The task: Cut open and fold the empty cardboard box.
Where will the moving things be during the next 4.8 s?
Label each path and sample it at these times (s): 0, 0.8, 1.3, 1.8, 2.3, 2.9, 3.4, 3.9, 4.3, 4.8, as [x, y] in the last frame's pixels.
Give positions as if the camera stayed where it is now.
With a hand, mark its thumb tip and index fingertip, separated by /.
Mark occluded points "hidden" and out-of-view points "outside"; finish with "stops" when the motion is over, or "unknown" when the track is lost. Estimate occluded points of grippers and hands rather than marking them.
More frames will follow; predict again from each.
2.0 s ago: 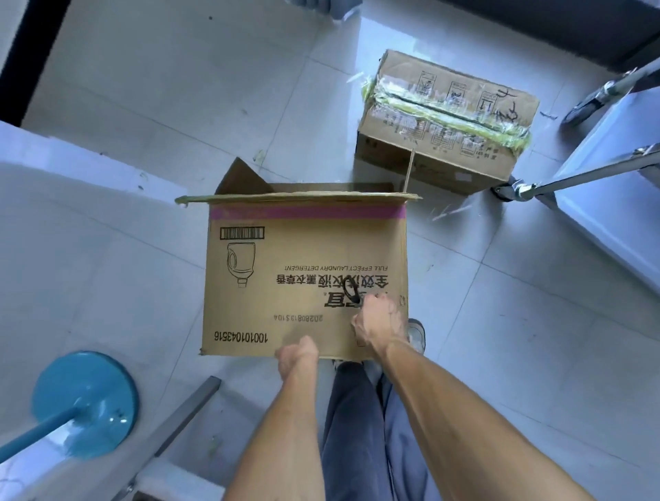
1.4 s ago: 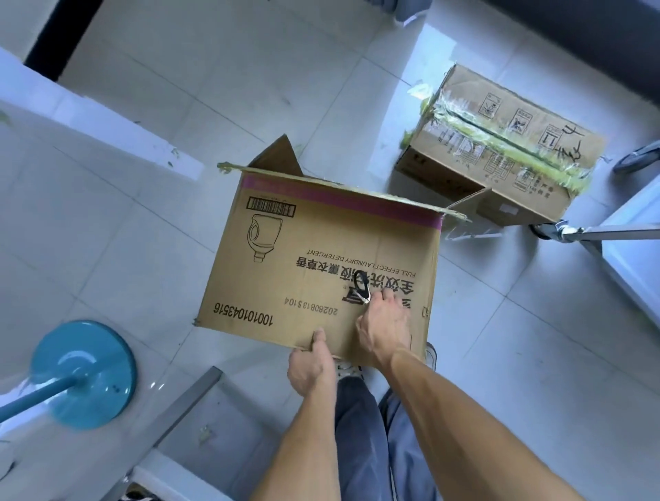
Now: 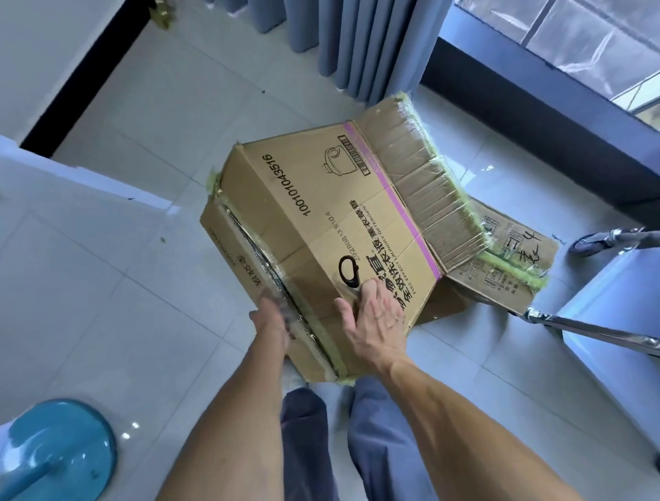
large cardboard detergent box with purple stripe: [330, 243] [319, 239] [319, 231] [266, 268] [169, 307] [260, 336] [251, 339] [252, 333] [255, 329] [262, 329]
black-handled scissors: [356, 284] [356, 275] [352, 263] [275, 254] [232, 301] [321, 335] [274, 332] [240, 220] [233, 213] [240, 253]
left hand: [267, 294]/[271, 304] [250, 306]/[240, 319] [262, 301]/[274, 304] [183, 350]/[196, 344] [74, 398]/[100, 392] [192, 367]/[193, 380] [226, 339]/[170, 337] [210, 286]/[162, 284] [201, 308]/[157, 314] [203, 316]/[175, 329]
right hand: [344, 297]/[364, 302] [350, 284]/[361, 297] [352, 270]/[359, 284] [282, 270]/[281, 287] [237, 321]/[248, 326] [307, 351]/[324, 358] [279, 340]/[288, 344] [240, 237]/[242, 237] [241, 233]/[240, 234] [250, 277]/[249, 274]

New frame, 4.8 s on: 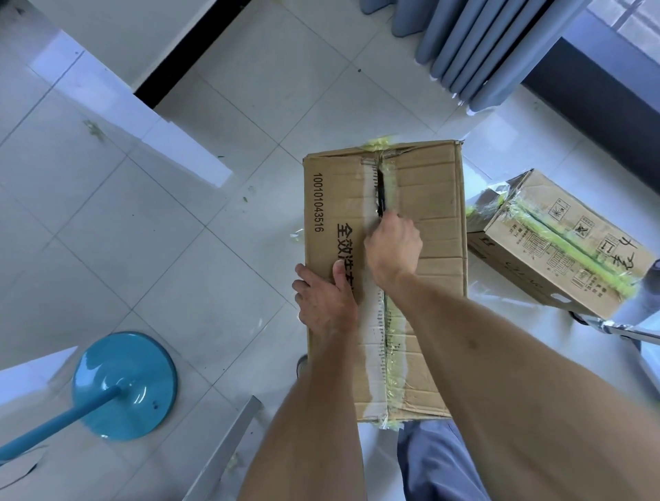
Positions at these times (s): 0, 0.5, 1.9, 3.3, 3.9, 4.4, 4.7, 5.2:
large cardboard detergent box with purple stripe: [386, 281] [383, 282] [380, 285] [392, 311] [407, 315] [461, 309] [472, 316] [467, 300]
black-handled scissors: [382, 205] [386, 260] [391, 411] [421, 366] [454, 359] [495, 365] [498, 357] [496, 350]
left hand: [335, 259]/[299, 269] [339, 311]/[307, 327] [336, 399]/[324, 421] [354, 396]/[337, 359] [329, 397]/[324, 378] [360, 355]/[349, 327] [480, 314]/[457, 298] [453, 262]/[432, 239]
right hand: [388, 229]/[384, 227] [387, 273]/[383, 277] [387, 430]/[386, 436] [401, 394]/[447, 358] [443, 394]/[469, 361] [494, 392]/[507, 376] [488, 386]/[506, 372] [479, 375]/[499, 364]

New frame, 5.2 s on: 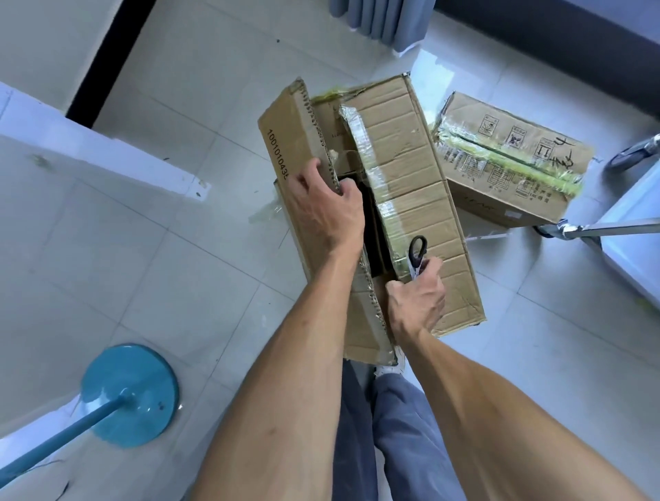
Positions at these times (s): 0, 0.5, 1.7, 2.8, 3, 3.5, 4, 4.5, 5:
large cardboard detergent box with purple stripe: [371, 217] [348, 212] [331, 219] [331, 224] [326, 222] [333, 235] [354, 225] [361, 233] [374, 219]
black-handled scissors: [417, 261] [354, 213] [328, 238] [347, 227] [338, 224] [343, 228] [373, 209] [386, 213] [381, 209]
left hand: [341, 181]/[317, 164] [311, 157]/[296, 148] [272, 183]/[272, 145] [191, 203]/[195, 224] [184, 204]/[191, 199] [183, 239]/[193, 240] [183, 237]/[209, 231] [262, 226]/[244, 223] [305, 239]/[286, 225]
right hand: [406, 290]/[421, 274] [336, 205]/[339, 237] [325, 259]/[321, 242] [342, 244]/[336, 242] [334, 240]/[328, 240] [343, 243]/[341, 241] [375, 225]/[379, 214] [388, 228]/[391, 220] [391, 216]/[390, 199]

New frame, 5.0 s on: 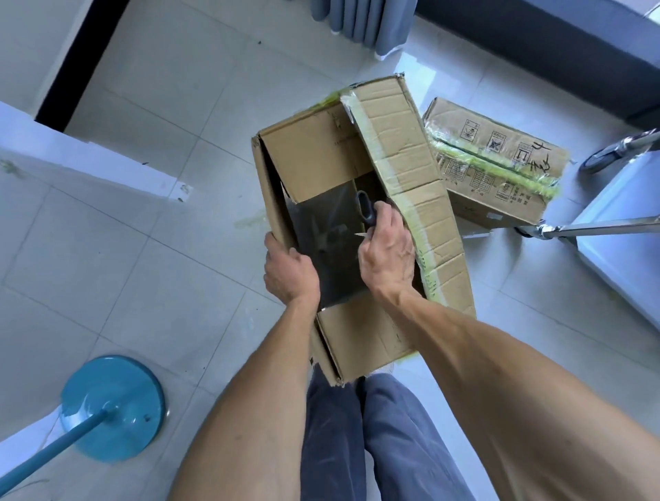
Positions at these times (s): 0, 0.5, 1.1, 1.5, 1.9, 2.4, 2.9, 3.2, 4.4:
large cardboard detergent box with purple stripe: [361, 229] [351, 234] [353, 247] [353, 247] [353, 247] [353, 247] [353, 247] [353, 247] [364, 229]
black-handled scissors: [368, 221] [345, 225] [393, 210] [386, 234] [358, 233] [364, 222] [354, 219] [351, 209] [337, 147]
left hand: [293, 251]/[273, 237] [290, 246]/[268, 237] [328, 234]/[335, 231] [358, 245]/[364, 253] [345, 246]/[346, 251] [347, 245]/[358, 227] [334, 238]/[347, 220] [334, 240]/[345, 229] [282, 154]/[291, 161]
right hand: [377, 227]/[377, 211] [352, 235]/[353, 236] [384, 225]/[379, 223] [373, 232]/[412, 226] [379, 232]/[385, 230] [356, 237]/[367, 234] [341, 231]/[351, 214] [343, 228]/[357, 213] [324, 150]/[332, 153]

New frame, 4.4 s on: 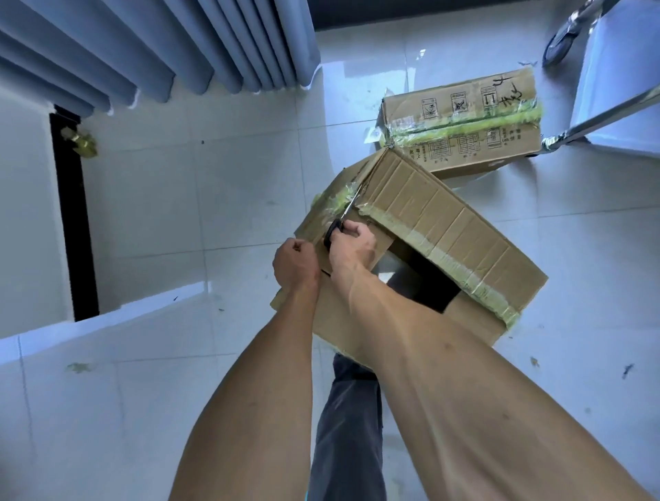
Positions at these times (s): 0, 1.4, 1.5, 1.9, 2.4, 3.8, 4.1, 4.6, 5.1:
large cardboard detergent box with purple stripe: [404, 267] [402, 266] [403, 266] [396, 273] [389, 255] [376, 273] [376, 273] [376, 273] [394, 272]
black-handled scissors: [341, 218] [345, 207] [347, 206] [428, 206] [546, 301] [528, 174] [520, 142] [490, 126] [494, 130]
left hand: [299, 251]/[309, 249] [304, 240]/[306, 240] [304, 242]/[307, 241] [339, 248]/[340, 232] [481, 266]/[460, 278] [474, 178]/[465, 149] [477, 152]/[460, 144] [462, 135]/[434, 123] [425, 114]/[419, 101]
right hand: [333, 228]/[340, 224] [326, 204]/[336, 215] [334, 202]/[345, 214] [416, 208]/[438, 214] [544, 308]/[562, 308] [547, 182]/[540, 183] [544, 144]/[536, 142] [504, 130]/[501, 129] [482, 147]/[473, 150]

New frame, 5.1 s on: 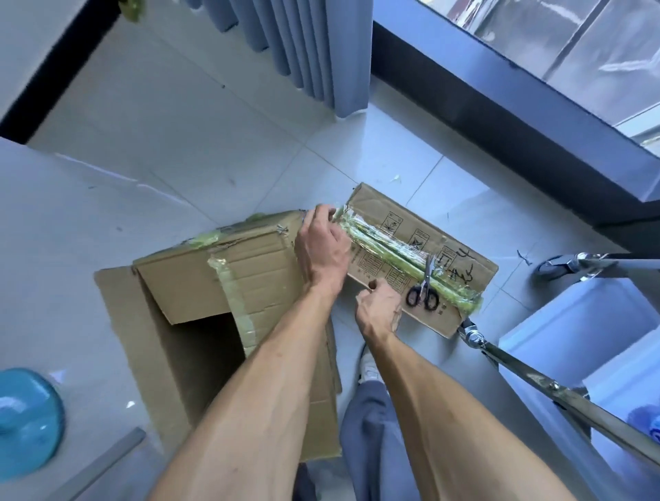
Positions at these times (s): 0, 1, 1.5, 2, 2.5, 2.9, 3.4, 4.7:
large cardboard detergent box with purple stripe: [222, 331] [263, 328] [267, 332] [265, 331] [269, 326] [269, 319] [235, 291] [178, 313]
left hand: [324, 227]/[332, 210] [209, 419]/[219, 410] [205, 425]/[211, 421] [200, 412]/[173, 408] [180, 401]/[178, 400] [185, 417]/[185, 426] [71, 405]/[85, 414] [139, 445]/[143, 427]
right hand: [372, 294]/[367, 290] [213, 387]/[242, 355] [268, 375]/[295, 346] [277, 408]/[280, 399] [258, 462]/[276, 434] [268, 406]/[276, 393] [187, 408]/[198, 395] [196, 388]/[204, 391]

